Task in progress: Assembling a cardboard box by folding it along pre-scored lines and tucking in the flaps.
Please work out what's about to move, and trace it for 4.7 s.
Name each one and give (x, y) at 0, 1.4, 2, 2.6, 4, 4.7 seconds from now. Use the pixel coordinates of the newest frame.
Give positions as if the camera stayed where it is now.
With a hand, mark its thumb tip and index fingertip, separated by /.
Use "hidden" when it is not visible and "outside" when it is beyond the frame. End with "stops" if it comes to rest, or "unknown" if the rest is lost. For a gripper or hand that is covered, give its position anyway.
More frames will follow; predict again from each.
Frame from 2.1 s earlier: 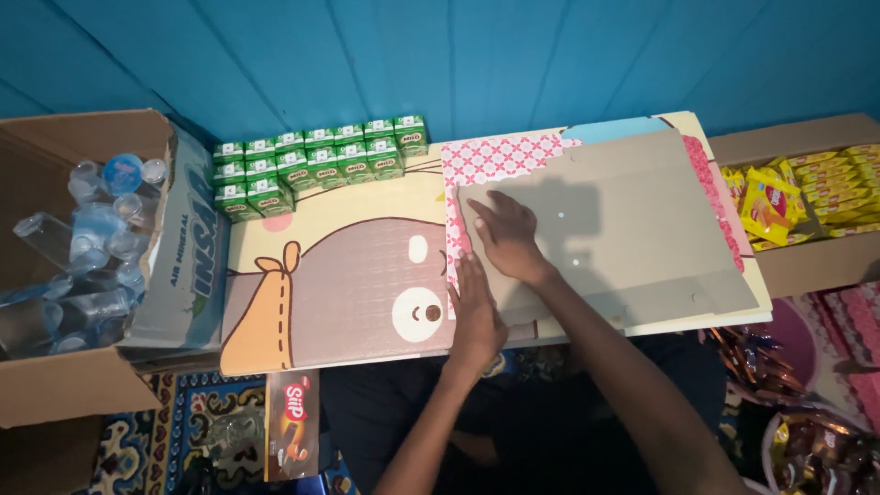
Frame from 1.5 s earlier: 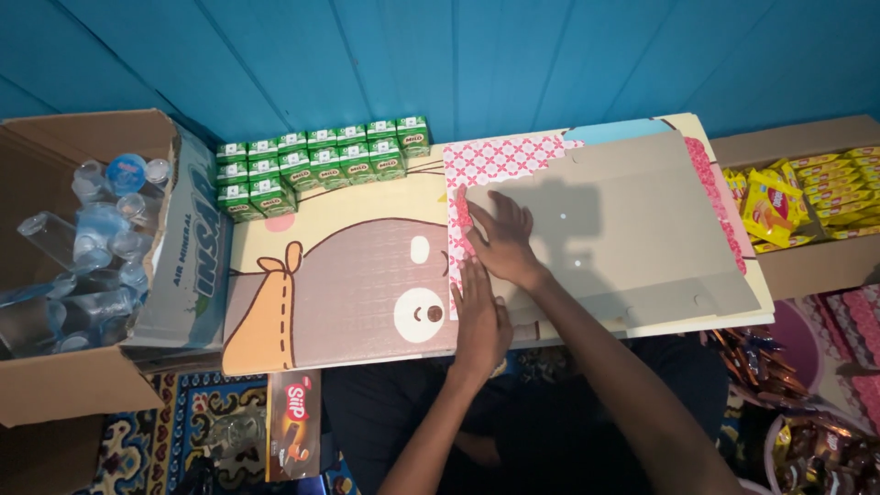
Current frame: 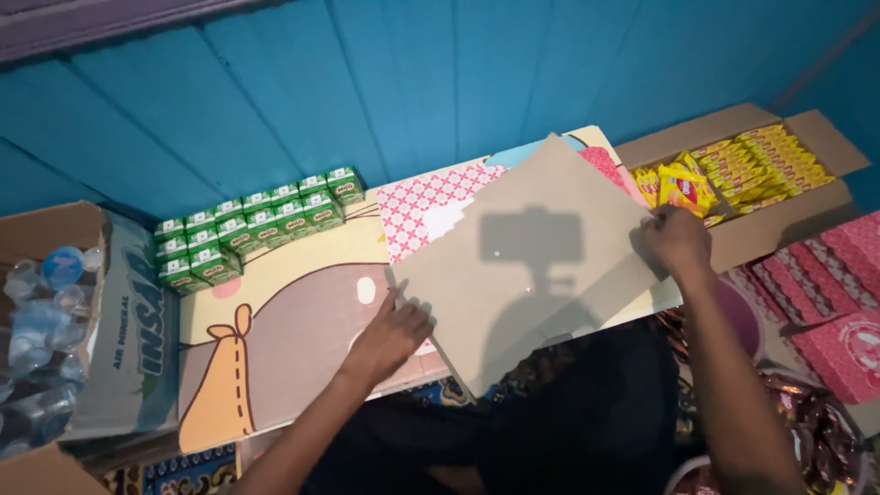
flat cardboard box blank with pink printed outside: (525, 261) (453, 221) stops
left hand: (411, 335)/(427, 327) (448, 343)/(446, 331) (446, 344)/(443, 338) (444, 328)/(443, 330) (466, 346)/(456, 328) (460, 320)/(455, 320)
right hand: (651, 227)/(653, 219) (528, 320)/(524, 296) (533, 321)/(533, 314) (534, 305)/(538, 304) (517, 342)/(514, 315) (519, 309)/(521, 308)

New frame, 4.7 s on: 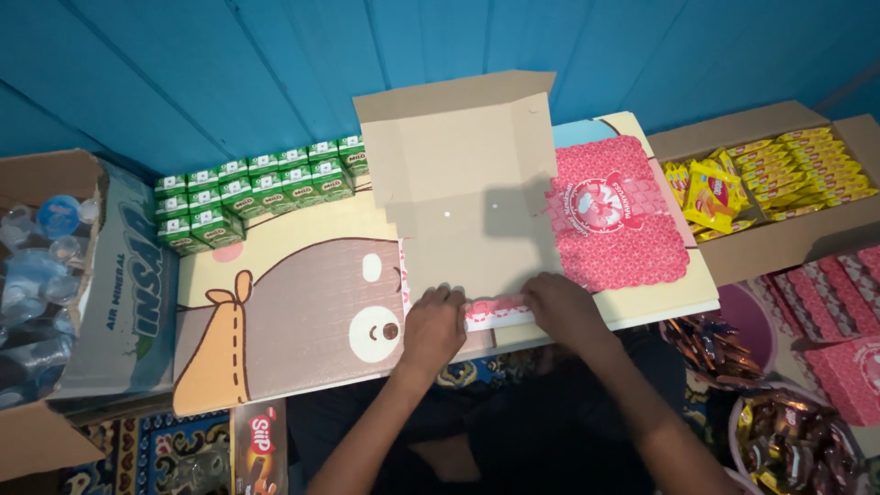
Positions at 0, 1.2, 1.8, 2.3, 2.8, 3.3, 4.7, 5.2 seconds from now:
left hand: (467, 306)/(461, 305) (467, 310)/(459, 308) (484, 328)/(480, 316) (477, 305)/(474, 303) (464, 331)/(468, 319) (458, 314)/(462, 311) (454, 322)/(461, 310) (432, 331)/(432, 317)
right hand: (528, 300)/(529, 298) (531, 308)/(526, 301) (526, 328)/(522, 307) (524, 301)/(529, 297) (531, 328)/(531, 314) (530, 305)/(535, 302) (534, 306)/(532, 300) (497, 324)/(494, 310)

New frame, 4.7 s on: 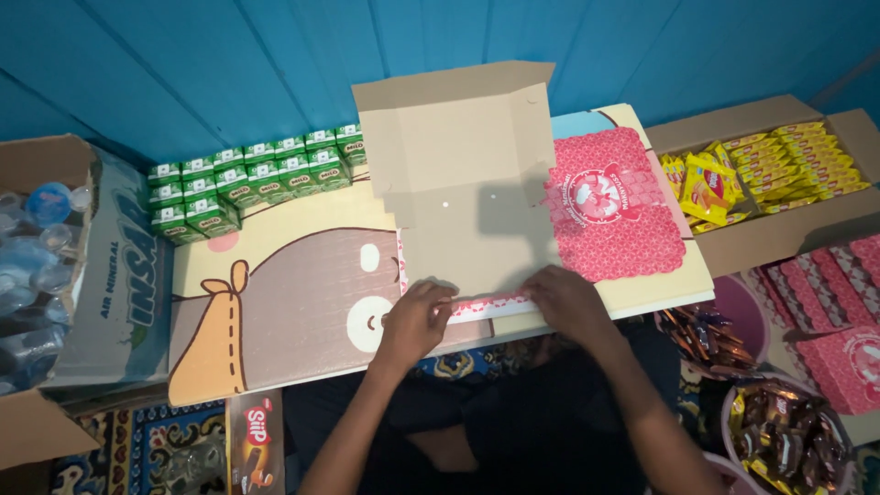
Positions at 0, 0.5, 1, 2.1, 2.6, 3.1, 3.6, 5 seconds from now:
flat cardboard box blank with pink printed outside: (467, 193) (468, 193) (476, 194) (514, 220) (523, 246) (454, 269) (441, 268) (439, 266)
left hand: (450, 311)/(458, 298) (429, 319)/(428, 306) (451, 327)/(453, 306) (393, 188)/(367, 150) (384, 234)/(380, 221) (326, 353)/(311, 343) (468, 294)/(461, 259) (572, 248)/(553, 200)
right hand: (530, 296)/(528, 290) (493, 313)/(490, 299) (533, 310)/(526, 298) (585, 342)/(624, 327) (633, 334)/(647, 307) (588, 270)/(586, 249) (603, 269)/(600, 254) (589, 282)/(588, 278)

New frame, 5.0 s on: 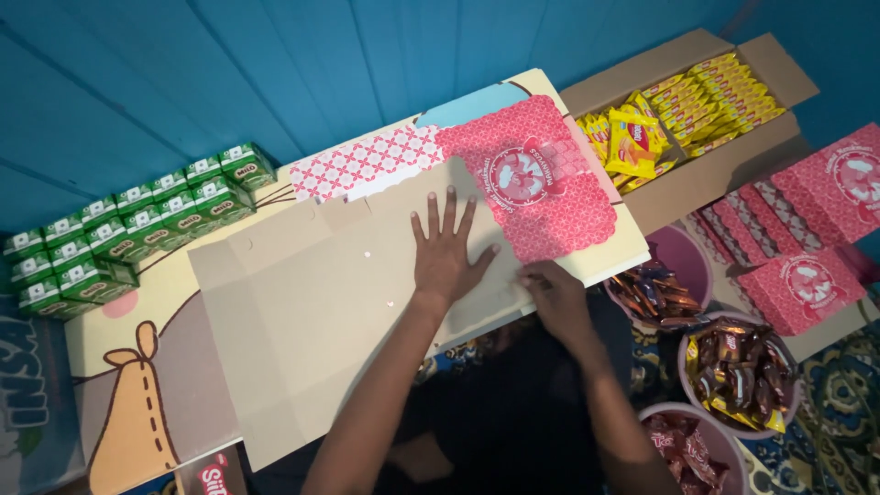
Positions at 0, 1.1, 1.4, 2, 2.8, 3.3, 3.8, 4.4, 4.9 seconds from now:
left hand: (499, 251)/(473, 201) (498, 249)/(472, 202) (483, 240)/(463, 202) (482, 242)/(457, 201) (474, 246)/(457, 196) (482, 239)/(457, 197) (476, 240)/(453, 193) stops
right hand: (525, 281)/(522, 276) (528, 278)/(520, 279) (520, 282)/(528, 257) (510, 286)/(509, 260) (474, 219)/(469, 207) (492, 232)/(492, 217) (503, 280)/(493, 251) (515, 279)/(520, 260) (515, 284)/(517, 256)

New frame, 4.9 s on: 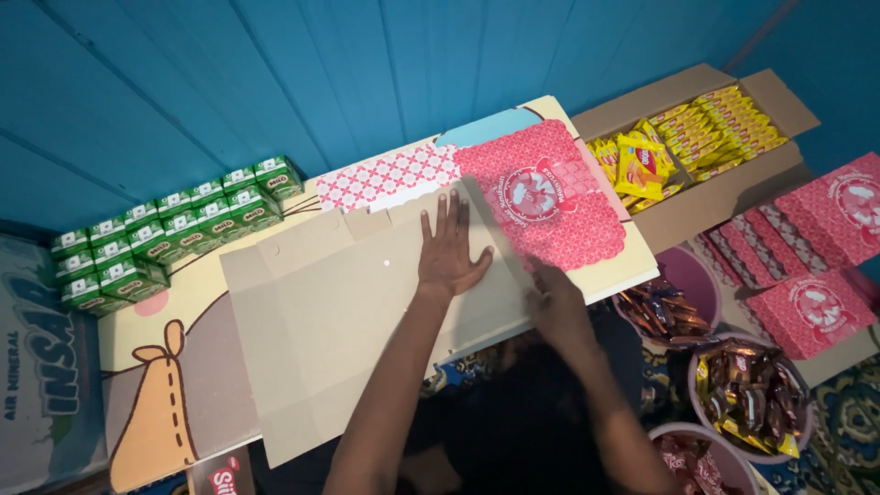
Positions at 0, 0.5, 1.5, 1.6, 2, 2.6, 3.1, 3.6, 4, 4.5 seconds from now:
left hand: (489, 251)/(466, 206) (490, 251)/(467, 205) (480, 250)/(472, 210) (479, 263)/(476, 228) (481, 362)/(470, 329) (465, 342)/(468, 332) (471, 334)/(462, 318) (438, 292)/(435, 262) (442, 283)/(430, 249) (448, 278)/(431, 241)
right hand: (528, 293)/(529, 266) (551, 310)/(532, 285) (538, 302)/(535, 289) (539, 303)/(535, 289) (534, 310)/(526, 296) (518, 324)/(508, 311) (508, 309)/(510, 303) (491, 319)/(499, 313) (495, 322)/(497, 311) (511, 310)/(498, 301)

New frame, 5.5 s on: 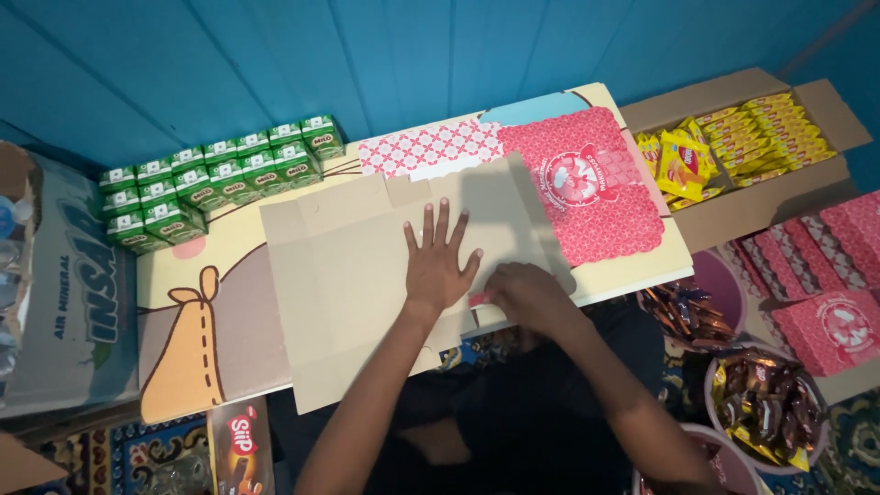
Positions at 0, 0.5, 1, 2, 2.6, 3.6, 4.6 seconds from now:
left hand: (479, 252)/(464, 215) (480, 252)/(465, 215) (480, 252)/(465, 216) (478, 253)/(463, 216) (464, 359)/(455, 313) (442, 333)/(440, 311) (434, 322)/(431, 300)
right hand: (490, 301)/(493, 295) (480, 300)/(484, 297) (531, 293)/(536, 287) (508, 320)/(502, 298) (497, 333)/(488, 313) (463, 322)/(469, 320) (457, 312)/(459, 298)

